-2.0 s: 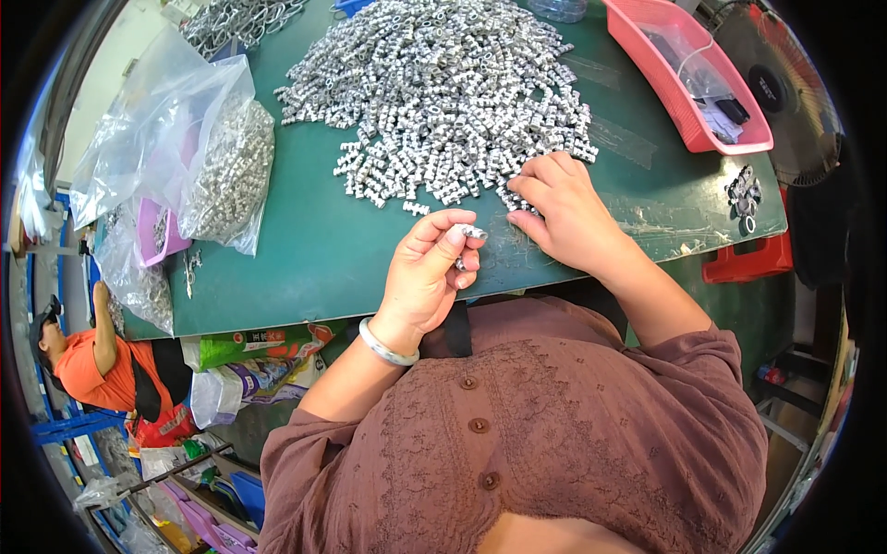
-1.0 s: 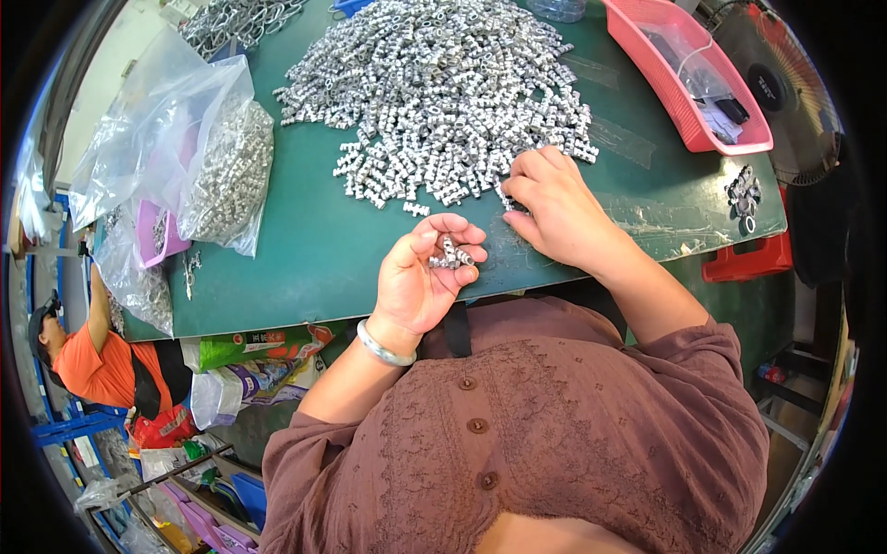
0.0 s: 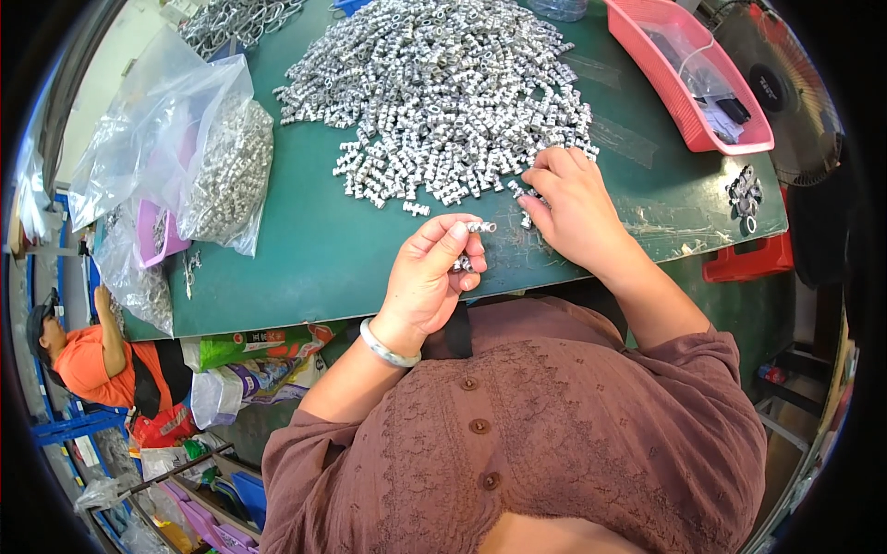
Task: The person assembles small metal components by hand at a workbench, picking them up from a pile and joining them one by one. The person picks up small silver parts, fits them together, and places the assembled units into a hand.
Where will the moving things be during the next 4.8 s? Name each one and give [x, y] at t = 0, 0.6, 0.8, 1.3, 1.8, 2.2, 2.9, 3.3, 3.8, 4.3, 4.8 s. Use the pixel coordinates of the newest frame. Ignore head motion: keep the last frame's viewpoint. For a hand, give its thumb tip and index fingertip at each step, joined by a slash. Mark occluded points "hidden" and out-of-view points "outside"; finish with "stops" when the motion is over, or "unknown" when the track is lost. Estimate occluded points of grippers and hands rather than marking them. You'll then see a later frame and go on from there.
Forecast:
bunch of small silver metal parts: [462, 263] [460, 255] [471, 262] [458, 258] [454, 252] [466, 256] [474, 257] [471, 255] [468, 255] [489, 262] [471, 253]
small ribbed silver sleeve: hidden [495, 205] [485, 226] [465, 226] hidden hidden hidden hidden hidden hidden hidden
small ribbed silver sleeve: hidden hidden hidden hidden hidden hidden [493, 221] [488, 228] [477, 228] hidden hidden
small ribbed silver sleeve: hidden hidden hidden hidden hidden hidden hidden hidden hidden [507, 225] [484, 228]
left hand: [459, 225]/[474, 222] [441, 214]/[466, 220] [464, 223]/[478, 228] [448, 223]/[463, 227] [442, 224]/[459, 225] [472, 236]/[476, 226] [471, 217]/[484, 224] [468, 221]/[480, 219] [460, 222]/[474, 222] [488, 220]/[494, 221] [465, 214]/[476, 218]
right hand: [529, 200]/[531, 185] [509, 212]/[510, 202] [498, 236]/[499, 221] [548, 191]/[537, 176] [538, 190]/[546, 179] [528, 186]/[544, 183] [515, 225]/[521, 213] [552, 200]/[544, 179] [555, 199]/[554, 194] [522, 226]/[518, 209] [578, 204]/[566, 194]

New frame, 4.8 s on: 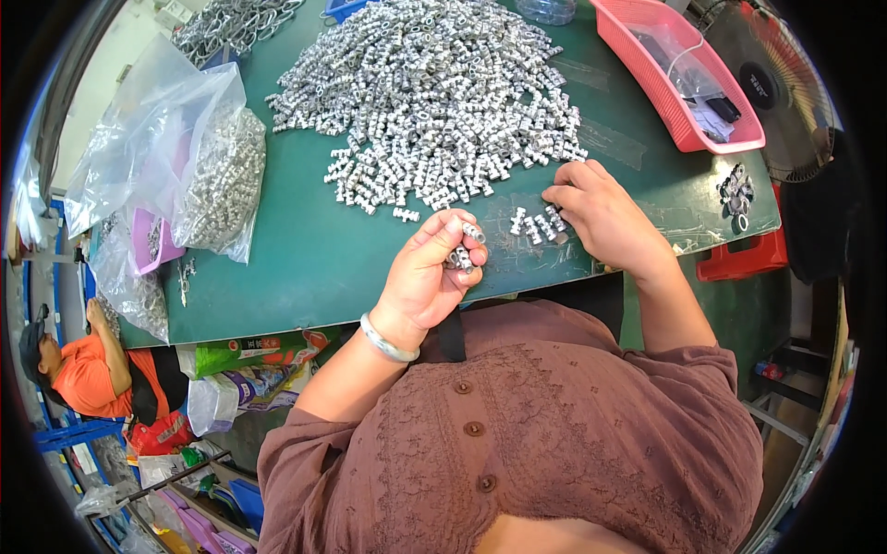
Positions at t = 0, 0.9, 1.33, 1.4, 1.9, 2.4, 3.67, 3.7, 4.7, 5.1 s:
bunch of small silver metal parts: [460, 258] [479, 269] [475, 267] [473, 266] [464, 252] [473, 273] [473, 265] [474, 265] [468, 256] [477, 262]
small ribbed silver sleeve: hidden [508, 223] [496, 242] [493, 241] hidden hidden hidden hidden hidden hidden
left hand: [454, 220]/[465, 223] [483, 225]/[503, 237] [476, 226]/[488, 230] [474, 225]/[486, 231] [450, 213]/[472, 224] [476, 229]/[485, 227] [480, 229]/[488, 217] [485, 230]/[492, 216] [465, 215]/[486, 215] [491, 224]/[498, 222]
right hand: [567, 207]/[555, 197] [525, 213]/[518, 204] [523, 232]/[506, 224] [527, 228]/[509, 216] [526, 235]/[528, 209] [515, 231]/[518, 213] [523, 242]/[512, 195] [523, 241]/[512, 194] [529, 240]/[521, 197] [519, 245]/[508, 193]

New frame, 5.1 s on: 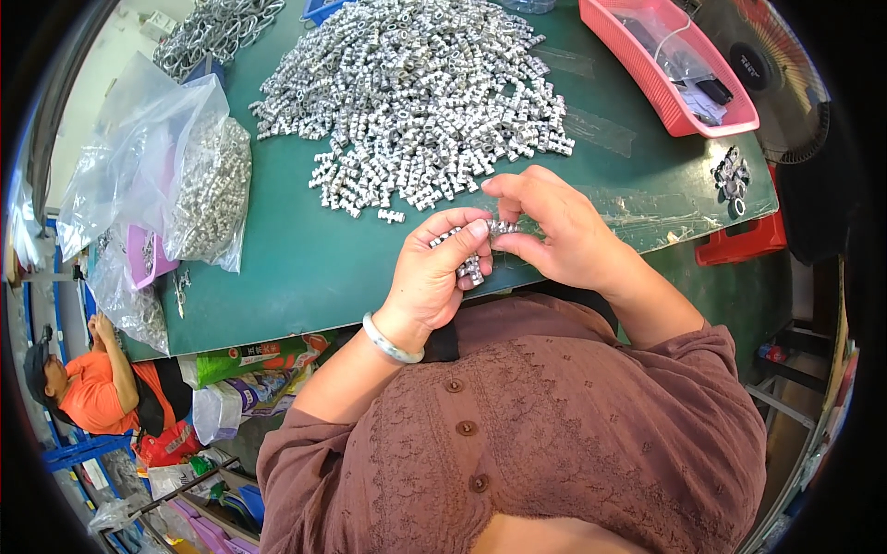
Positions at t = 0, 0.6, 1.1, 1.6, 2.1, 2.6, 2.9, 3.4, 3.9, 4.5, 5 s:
bunch of small silver metal parts: [464, 260] [448, 263] [464, 265] [451, 245] [446, 255] [416, 252] [409, 252] [440, 252] [407, 254] [369, 259] [379, 261]
small ribbed silver sleeve: [500, 227] [464, 226] hidden hidden hidden hidden hidden hidden hidden hidden hidden
small ribbed silver sleeve: hidden hidden [517, 221] [493, 226] [457, 214] hidden hidden hidden hidden hidden hidden
small ribbed silver sleeve: hidden hidden hidden hidden hidden hidden hidden [479, 201] [405, 219] hidden hidden
small ribbed silver sleeve: hidden hidden hidden hidden hidden hidden hidden hidden hidden [434, 208] [438, 225]
left hand: [476, 222]/[484, 218] [448, 214]/[469, 223] [462, 223]/[482, 213] [488, 234]/[491, 216] [443, 210]/[464, 208] [403, 212]/[422, 211] [397, 217]/[404, 214] [441, 212]/[449, 199] [391, 210]/[408, 214] [352, 229]/[368, 209] [370, 227]/[379, 207]
right hand: [506, 241]/[491, 189] [551, 239]/[539, 209] [528, 229]/[510, 182] [507, 237]/[506, 164] [566, 232]/[557, 207] [575, 187]/[573, 178] [534, 157]/[536, 148] [499, 202]/[495, 201] [457, 220]/[450, 202] [453, 200]/[454, 196] [452, 222]/[448, 212]

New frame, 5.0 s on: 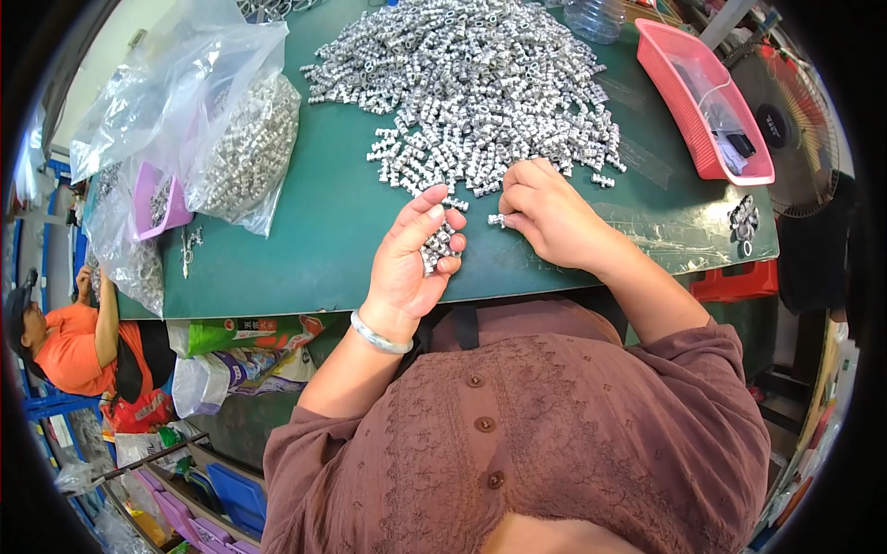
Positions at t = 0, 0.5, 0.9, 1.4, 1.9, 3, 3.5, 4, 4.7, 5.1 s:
bunch of small silver metal parts: [437, 245] [457, 247] [443, 242] hidden hidden hidden hidden hidden hidden hidden
bunch of small silver metal parts: hidden hidden hidden hidden hidden [464, 211] [470, 238] [476, 247] [470, 248] [469, 253]
small ribbed silver sleeve: [498, 220] [476, 212] [455, 205] hidden hidden hidden hidden hidden hidden hidden
small ribbed silver sleeve: hidden hidden hidden hidden hidden [512, 209] [517, 204] [491, 213] [482, 217] [490, 219]
left hand: [436, 210]/[443, 192] [458, 205]/[467, 204] [437, 195]/[451, 200] unknown
right hand: [511, 220]/[510, 210] [519, 206]/[515, 196] [519, 213]/[519, 191] [520, 214]/[511, 181] [523, 208]/[521, 192] [527, 216]/[523, 202] [531, 200]/[518, 169] [524, 220]/[515, 194] [525, 209]/[518, 205] [511, 215]/[503, 216]

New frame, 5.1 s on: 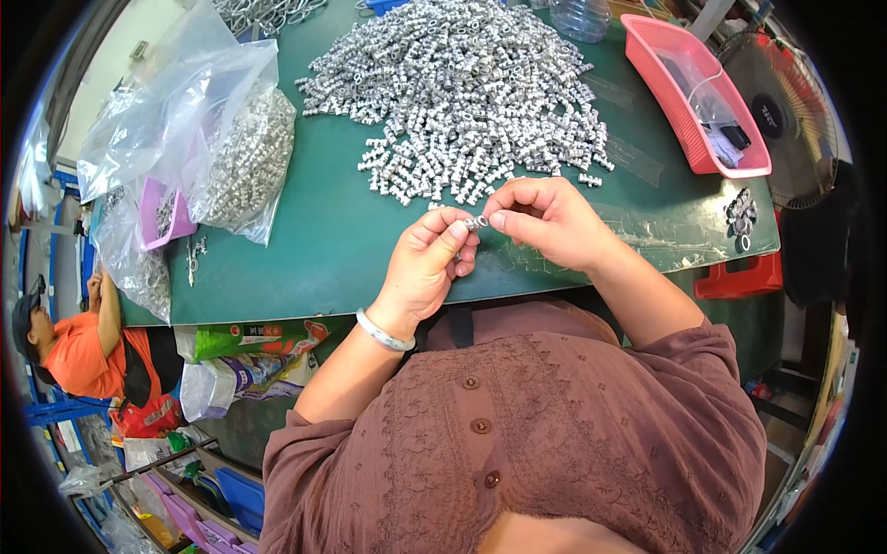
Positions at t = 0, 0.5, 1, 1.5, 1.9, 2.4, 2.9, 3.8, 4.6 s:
small ribbed silver sleeve: hidden hidden [510, 226] [493, 215] [485, 214] [469, 218] hidden hidden hidden
small ribbed silver sleeve: hidden hidden hidden hidden hidden hidden [487, 207] [456, 224] hidden
small ribbed silver sleeve: hidden hidden hidden hidden hidden hidden hidden [528, 218] [495, 215]
left hand: [461, 223]/[470, 221] [463, 223]/[470, 229] [450, 222]/[459, 227] [467, 222]/[482, 228] [459, 214]/[477, 226] [448, 220]/[459, 222] [454, 223]/[459, 209] [446, 211]/[460, 216] [474, 220]/[480, 218]
right hand: [495, 219]/[487, 219] [494, 218]/[492, 224] [507, 212]/[494, 210] [502, 208]/[489, 197] [498, 213]/[485, 200] [515, 197]/[504, 183] [505, 211]/[508, 203] [530, 226]/[525, 211] [505, 225]/[500, 207]

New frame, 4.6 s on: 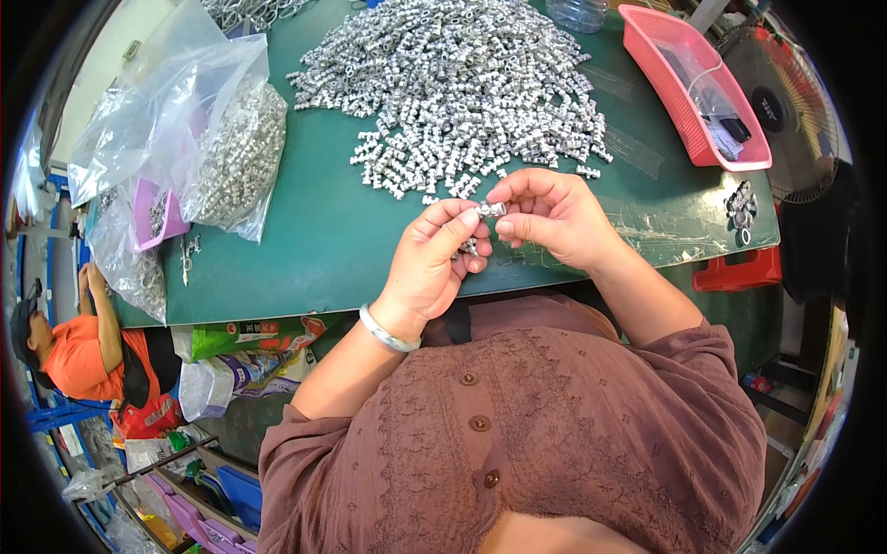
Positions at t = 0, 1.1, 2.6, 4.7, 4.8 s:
bunch of small silver metal parts: [468, 248] [459, 244] [451, 237] stops
left hand: [470, 214]/[476, 212] [457, 208]/[465, 200] [446, 213]/[456, 204] [455, 200]/[460, 209] [451, 199]/[457, 210]
right hand: [501, 219]/[496, 201] [494, 205]/[491, 195] [506, 213]/[500, 192] [524, 203]/[522, 177] [536, 219]/[533, 194]

